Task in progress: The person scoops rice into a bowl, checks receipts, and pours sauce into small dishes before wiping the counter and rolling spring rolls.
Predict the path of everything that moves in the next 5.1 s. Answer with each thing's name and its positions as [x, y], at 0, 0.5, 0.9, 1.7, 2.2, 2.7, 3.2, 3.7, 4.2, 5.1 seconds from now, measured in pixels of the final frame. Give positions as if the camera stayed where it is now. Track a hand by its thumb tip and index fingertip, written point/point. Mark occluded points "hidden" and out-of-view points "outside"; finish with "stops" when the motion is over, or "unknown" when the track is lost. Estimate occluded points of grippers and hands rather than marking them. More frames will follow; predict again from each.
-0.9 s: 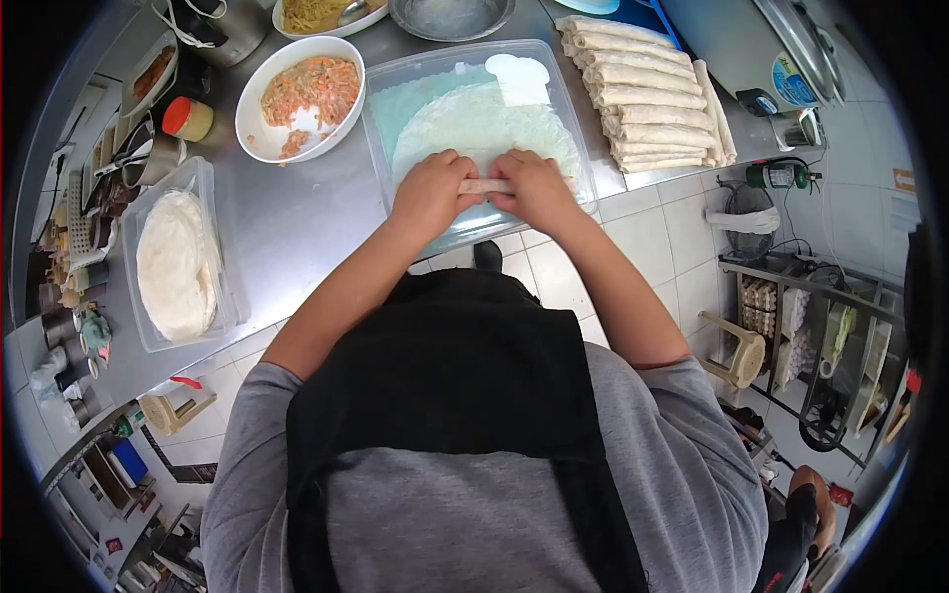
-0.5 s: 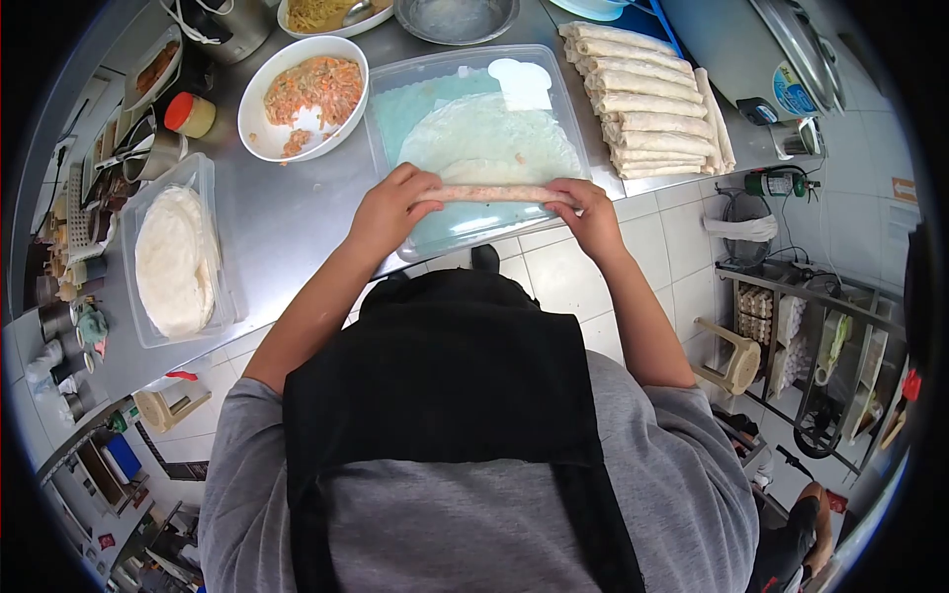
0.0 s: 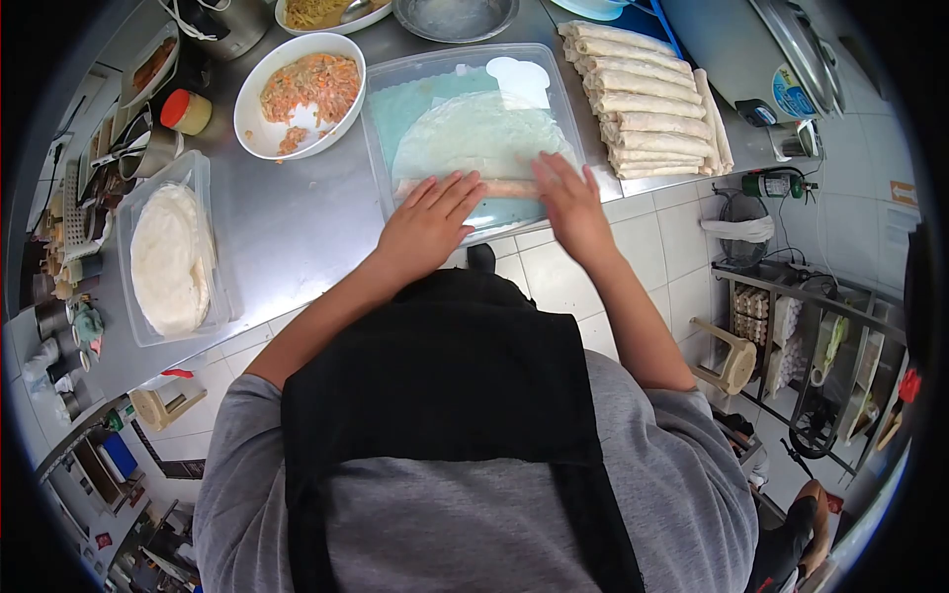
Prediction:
spring roll in a thin white wrapper: [492, 185] [495, 158] [490, 136] [485, 127] [491, 95] [511, 54] [458, 37] [375, 2] [343, 25] [177, 335]
left hand: [467, 227]/[481, 185] [478, 191]/[484, 139] [470, 158]/[485, 116] [481, 163]/[489, 112] [484, 125]/[494, 86] [418, 8]/outside [536, 11]/[510, 30] outside outside [283, 441]/[259, 340]
right hand: [541, 205]/[531, 174] [507, 184]/[507, 138] [510, 157]/[504, 116] [497, 161]/[500, 117] [494, 122]/[504, 85] [517, 116]/[528, 121] [410, 155]/[406, 130] [422, 207]/outside [209, 155]/outside unknown

